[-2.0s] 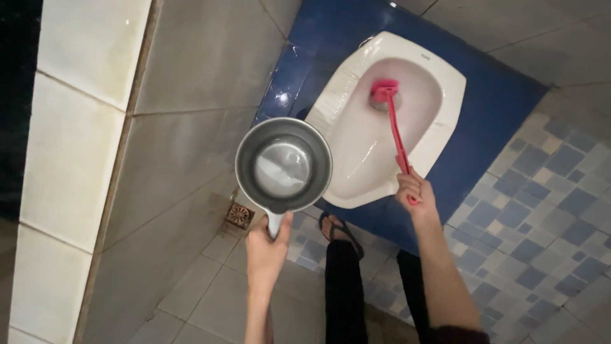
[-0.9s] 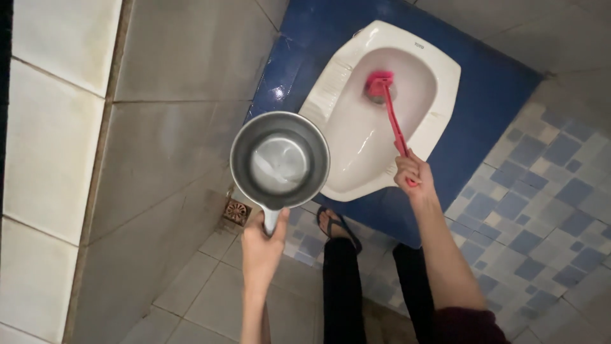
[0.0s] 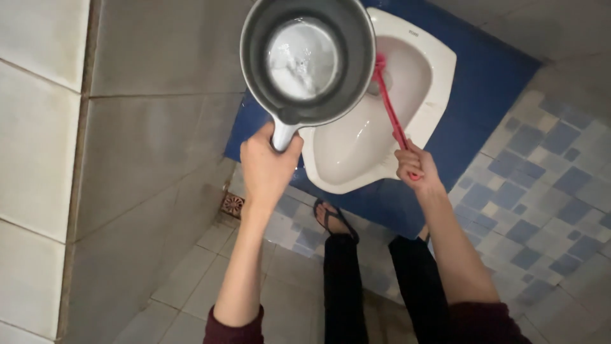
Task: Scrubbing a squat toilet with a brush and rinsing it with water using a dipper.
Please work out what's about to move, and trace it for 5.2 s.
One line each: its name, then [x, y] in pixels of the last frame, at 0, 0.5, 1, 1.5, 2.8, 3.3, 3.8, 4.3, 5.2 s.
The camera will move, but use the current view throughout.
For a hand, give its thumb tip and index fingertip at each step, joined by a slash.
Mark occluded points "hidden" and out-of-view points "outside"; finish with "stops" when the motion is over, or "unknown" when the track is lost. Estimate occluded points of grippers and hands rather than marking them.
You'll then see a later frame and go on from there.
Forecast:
gray plastic water dipper: [306, 62] [309, 76] [296, 111] [295, 123] [311, 118] [322, 117] [325, 91] [324, 81] [303, 111]
pink toilet brush: [392, 114] [401, 120] [420, 111] [413, 95] [425, 83] [419, 107] [415, 106] [413, 104] [394, 112]
left hand: [297, 137]/[289, 133] [295, 152]/[287, 145] [282, 183]/[271, 176] [276, 195]/[260, 186] [292, 185]/[277, 179] [316, 184]/[302, 186] [331, 163]/[315, 167] [332, 155]/[318, 162] [311, 182]/[296, 180]
right hand: [411, 143]/[410, 149] [421, 142]/[417, 145] [464, 133]/[456, 121] [487, 96]/[461, 82] [475, 79]/[488, 73] [450, 119]/[445, 131] [441, 118]/[434, 132] [439, 120]/[430, 134] [401, 138]/[388, 139]

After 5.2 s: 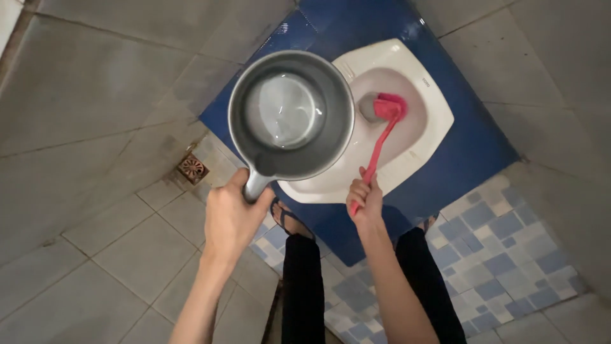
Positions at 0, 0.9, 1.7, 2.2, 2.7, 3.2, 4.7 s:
gray plastic water dipper: [290, 118] [271, 124] [256, 122] [262, 123] [274, 124] [275, 131] [246, 221]
pink toilet brush: [379, 145] [393, 140] [391, 143] [394, 147] [389, 141] [396, 140] [417, 221]
left hand: [270, 189]/[256, 180] [251, 194]/[239, 185] [237, 194]/[225, 186] [241, 195]/[229, 187] [251, 200]/[237, 195] [252, 204]/[238, 197] [198, 287]/[189, 265]
right hand: [375, 172]/[363, 167] [416, 171]/[415, 176] [407, 172]/[394, 176] [408, 175]/[394, 178] [402, 167]/[392, 172] [411, 167]/[397, 171] [426, 276]/[426, 264]

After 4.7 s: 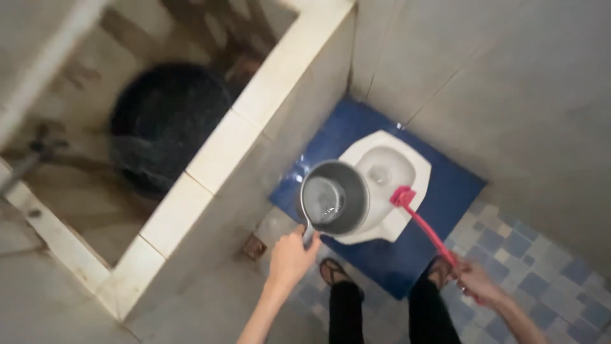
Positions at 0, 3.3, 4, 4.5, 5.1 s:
gray plastic water dipper: [334, 199] [200, 79] [312, 151] [333, 163] [322, 171]
pink toilet brush: [431, 234] [402, 223] [409, 223] [391, 214] [416, 219]
left hand: [318, 235]/[307, 233] [198, 112]/[195, 129] [295, 168]/[278, 179] [316, 175]/[296, 187] [302, 184]/[279, 193]
right hand: [453, 272]/[451, 266] [409, 265]/[412, 259] [429, 251]/[433, 245] [406, 230]/[405, 228] [423, 237]/[422, 236]

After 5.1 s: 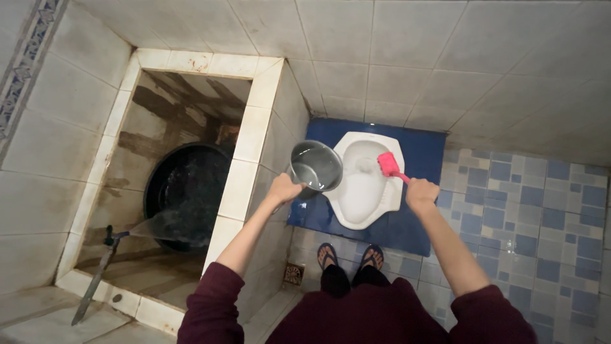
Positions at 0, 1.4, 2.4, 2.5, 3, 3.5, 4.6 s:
gray plastic water dipper: [315, 168] [319, 177] [322, 182] [328, 177] [347, 181] [355, 181] [329, 148]
pink toilet brush: [402, 177] [394, 181] [418, 197] [425, 200] [439, 226] [412, 230] [393, 218]
left hand: [305, 184]/[292, 197] [310, 184]/[303, 182] [318, 193]/[310, 188] [319, 191]/[310, 187] [349, 196]/[339, 193] [360, 200]/[353, 196] [325, 165]/[319, 173]
right hand: [413, 187]/[413, 188] [413, 203]/[415, 202] [434, 219]/[437, 217] [441, 223]/[443, 220] [442, 251]/[445, 248] [415, 259]/[417, 258] [390, 261]/[401, 242]

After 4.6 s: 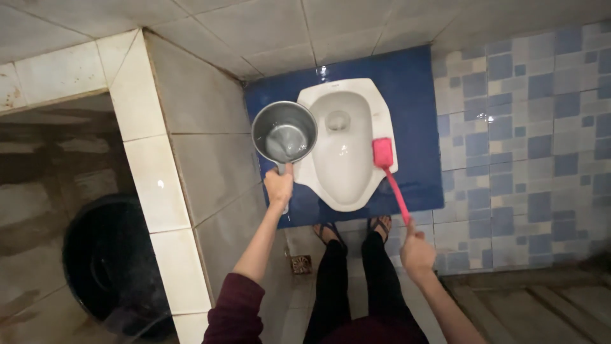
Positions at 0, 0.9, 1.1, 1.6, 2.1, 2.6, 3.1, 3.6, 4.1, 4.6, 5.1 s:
gray plastic water dipper: [284, 135] [248, 130] [249, 131] [243, 126] [246, 128] [246, 129] [247, 130] [252, 130] [257, 132] [253, 136] [251, 138]
pink toilet brush: [394, 186] [318, 131] [327, 117] [322, 114] [316, 143] [315, 140] [329, 127] [335, 125] [351, 114] [391, 115] [346, 118]
left hand: [289, 162]/[285, 174] [249, 159]/[257, 179] [248, 160]/[255, 180] [242, 158]/[248, 179] [244, 158]/[249, 178] [243, 160]/[246, 177] [243, 161]/[244, 177] [248, 161]/[248, 177] [252, 162]/[251, 178] [249, 167]/[249, 184] [247, 169]/[247, 186]
right hand: [408, 241]/[414, 214] [342, 166]/[343, 151] [342, 157]/[342, 139] [341, 149]/[340, 132] [345, 165]/[338, 150] [342, 157]/[335, 143] [354, 158]/[347, 141] [358, 159]/[352, 142] [367, 151]/[368, 134] [403, 157]/[407, 133] [359, 153]/[360, 136]

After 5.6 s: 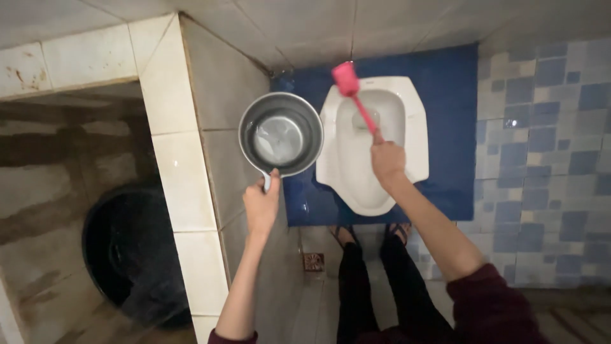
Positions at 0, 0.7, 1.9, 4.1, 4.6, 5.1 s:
gray plastic water dipper: [281, 136] [267, 145] [288, 123] [163, 255] outside [265, 282]
pink toilet brush: [364, 113] [351, 115] [360, 175] hidden [409, 157] [417, 146]
left hand: [276, 173]/[271, 191] [262, 182]/[262, 202] [298, 164]/[289, 174] [186, 268]/[201, 276] outside [285, 323]/[297, 337]
right hand: [380, 152]/[379, 132] [378, 148]/[374, 128] [395, 203]/[385, 182] unknown

